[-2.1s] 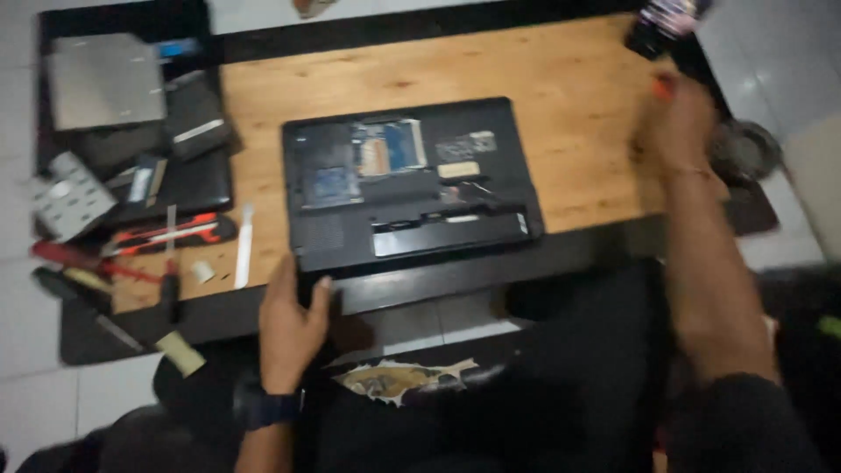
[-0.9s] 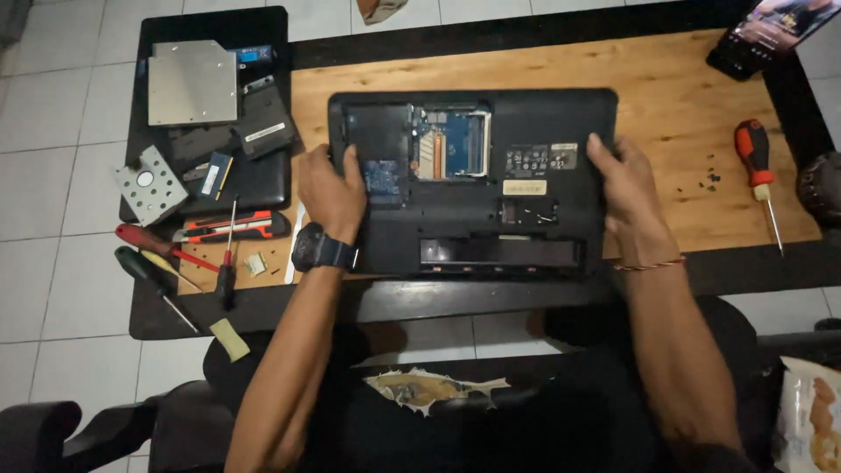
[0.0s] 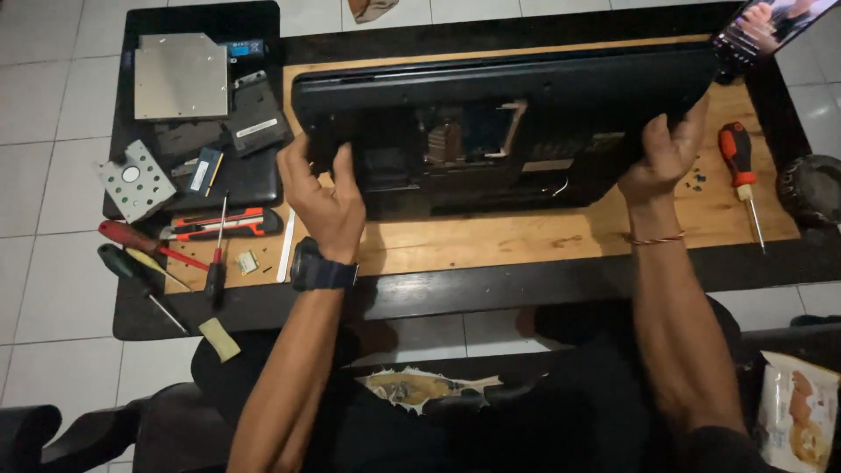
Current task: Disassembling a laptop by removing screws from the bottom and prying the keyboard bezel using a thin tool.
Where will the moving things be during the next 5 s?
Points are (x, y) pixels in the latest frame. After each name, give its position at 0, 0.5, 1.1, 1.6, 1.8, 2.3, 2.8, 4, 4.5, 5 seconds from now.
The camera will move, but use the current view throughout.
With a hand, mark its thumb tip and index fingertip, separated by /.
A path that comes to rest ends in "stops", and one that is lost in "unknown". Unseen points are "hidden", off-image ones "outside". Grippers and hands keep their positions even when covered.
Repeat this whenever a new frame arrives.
black and grey Acer laptop: (499, 131) (494, 126) (496, 137) (518, 181) (512, 162) (495, 203) (485, 233) (491, 234) (476, 194) (478, 192)
left hand: (337, 148)/(311, 132) (339, 134)/(320, 113) (367, 153)/(308, 112) (328, 173)/(298, 190) (334, 166)/(304, 180) (345, 250)/(305, 231) (386, 318)/(357, 294) (391, 315)/(356, 288) (394, 322)/(357, 291) (396, 325)/(348, 299)
right hand: (657, 119)/(667, 72) (645, 98)/(655, 59) (679, 109)/(673, 63) (737, 157)/(720, 134) (740, 139)/(712, 119) (673, 219)/(671, 181) (528, 318)/(525, 276) (521, 266)/(531, 242) unknown

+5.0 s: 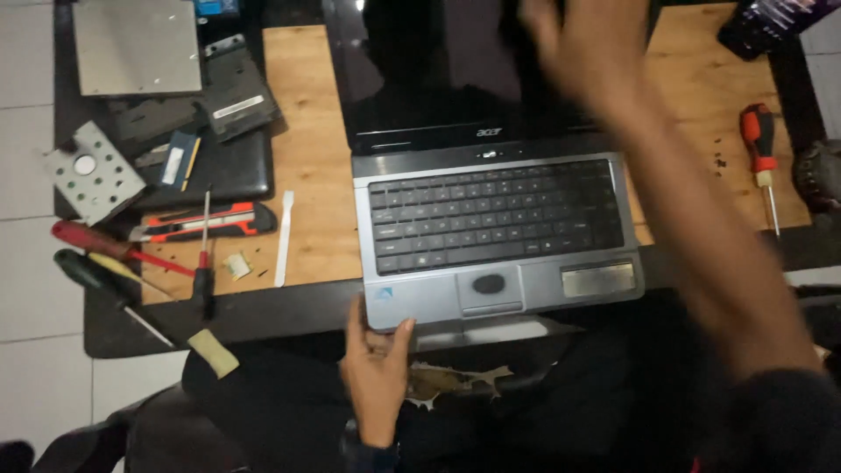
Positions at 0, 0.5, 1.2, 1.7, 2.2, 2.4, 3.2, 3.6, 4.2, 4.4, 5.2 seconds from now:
black and grey Acer laptop: (491, 177) (490, 156) stops
left hand: (406, 324)/(351, 296) (488, 221)/(473, 179) (490, 251)/(471, 209) (436, 296)/(359, 257) (445, 325)/(360, 258) (444, 311)/(360, 257) (512, 226)/(470, 175) (511, 229)/(472, 176) (593, 204)/(595, 171) (594, 207)/(590, 172) (592, 233)/(575, 183)

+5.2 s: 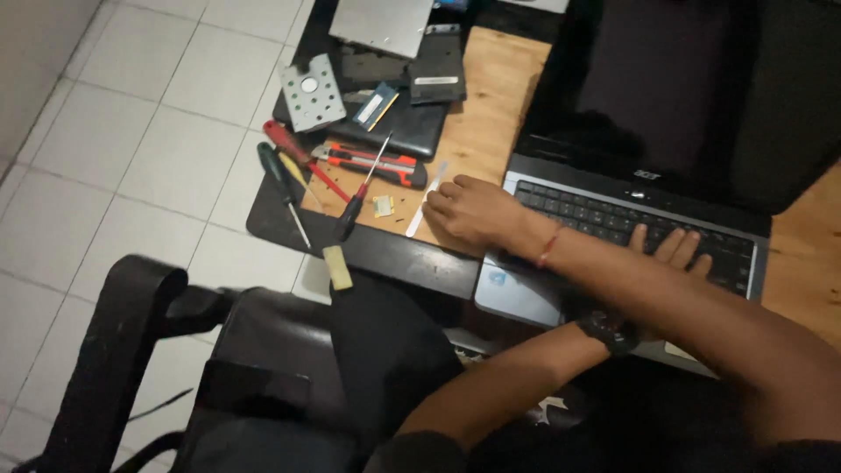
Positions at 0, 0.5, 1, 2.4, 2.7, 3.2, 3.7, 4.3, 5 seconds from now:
thin flat metal pry tool: (426, 201) (442, 207) (416, 229) (820, 270) (834, 241) (839, 243) (813, 253) (805, 254) (795, 242)
left hand: (708, 311)/(706, 258) (714, 286)/(720, 260) (694, 314)/(696, 262) (741, 311)/(744, 264) (738, 312)/(743, 262) (734, 317)/(743, 264) (737, 316)/(742, 265) stops
right hand: (427, 220)/(434, 215) (436, 221)/(443, 226) (441, 218)/(440, 214) (771, 271)/(781, 258) (789, 242)/(787, 239) (793, 240)/(783, 243) (763, 249)/(765, 248) (760, 252)/(758, 244) (752, 241)/(744, 241)

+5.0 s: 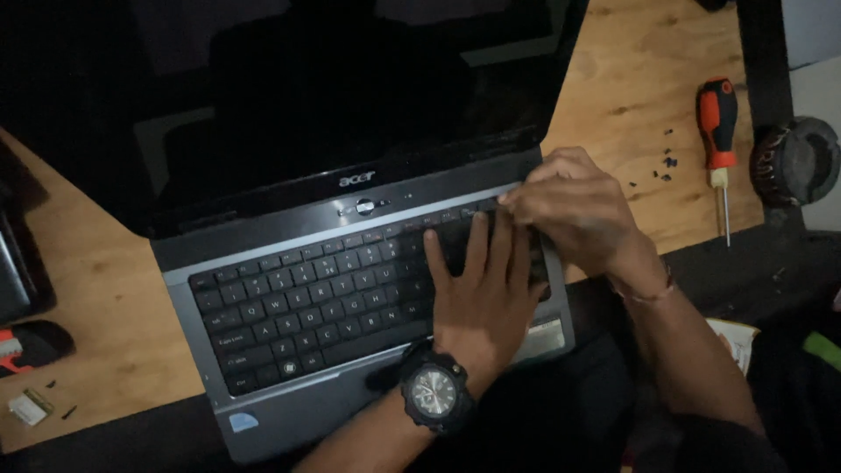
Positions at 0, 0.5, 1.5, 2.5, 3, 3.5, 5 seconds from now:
thin flat metal pry tool: (559, 200) (550, 170) hidden (520, 175) (514, 166) (446, 224) (433, 184)
left hand: (542, 281)/(521, 225) (540, 282)/(521, 227) (547, 277)/(502, 218) (545, 283)/(501, 236) (542, 290)/(502, 235) (506, 327)/(457, 243) (496, 310)/(448, 251)
right hand: (515, 213)/(507, 216) (505, 181)/(498, 192) (506, 181)/(499, 185) (473, 196)/(468, 196) (471, 186)/(468, 191) (405, 234)/(404, 229) (393, 208)/(403, 213)

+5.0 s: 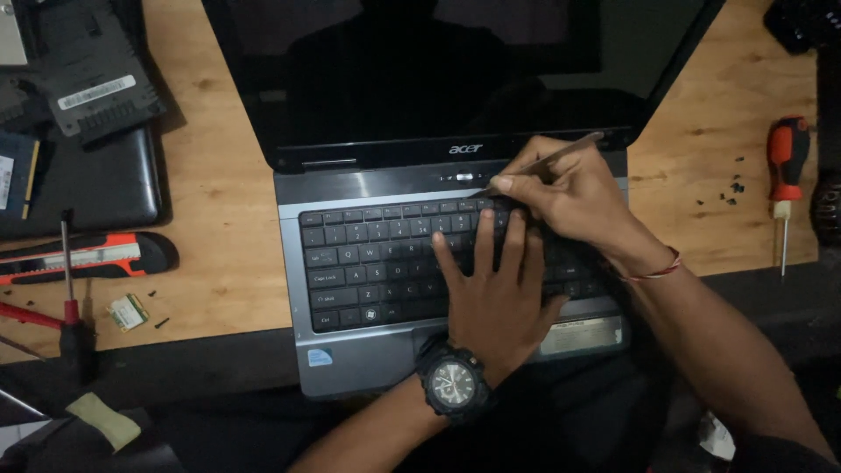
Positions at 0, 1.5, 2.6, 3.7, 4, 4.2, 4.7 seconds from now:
thin flat metal pry tool: (539, 164) (520, 135) (526, 208) (523, 167) (516, 162) stops
right hand: (496, 182)/(503, 188) (482, 155)/(497, 177) (485, 210)/(486, 206) (476, 187)/(483, 192) (473, 181)/(482, 188) stops

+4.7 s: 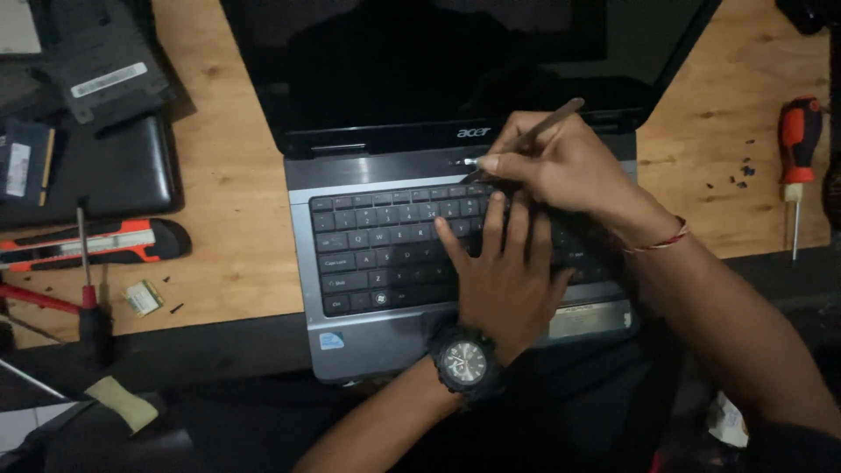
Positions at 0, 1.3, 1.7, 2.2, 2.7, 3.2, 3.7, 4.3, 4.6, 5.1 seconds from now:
thin flat metal pry tool: (524, 139) (475, 200) (483, 197) (474, 186) (472, 169) (464, 142) (429, 186) (405, 210) (411, 199) (594, 221)
left hand: (571, 271)/(541, 212) (499, 288)/(451, 224) (498, 291)/(451, 225) (499, 289)/(451, 223) (498, 288)/(449, 224) (498, 289)/(450, 224) (495, 290)/(447, 240) (484, 293)/(437, 239) (485, 295)/(437, 240) (483, 303)/(442, 240)
right hand: (482, 163)/(491, 168) (435, 205)/(437, 202) (441, 199)/(441, 199) (433, 199)/(432, 197) (427, 186)/(429, 188) (426, 163)/(437, 172) (387, 198)/(386, 193) (370, 208)/(369, 207) (370, 202)/(370, 199) (540, 208)/(539, 206)

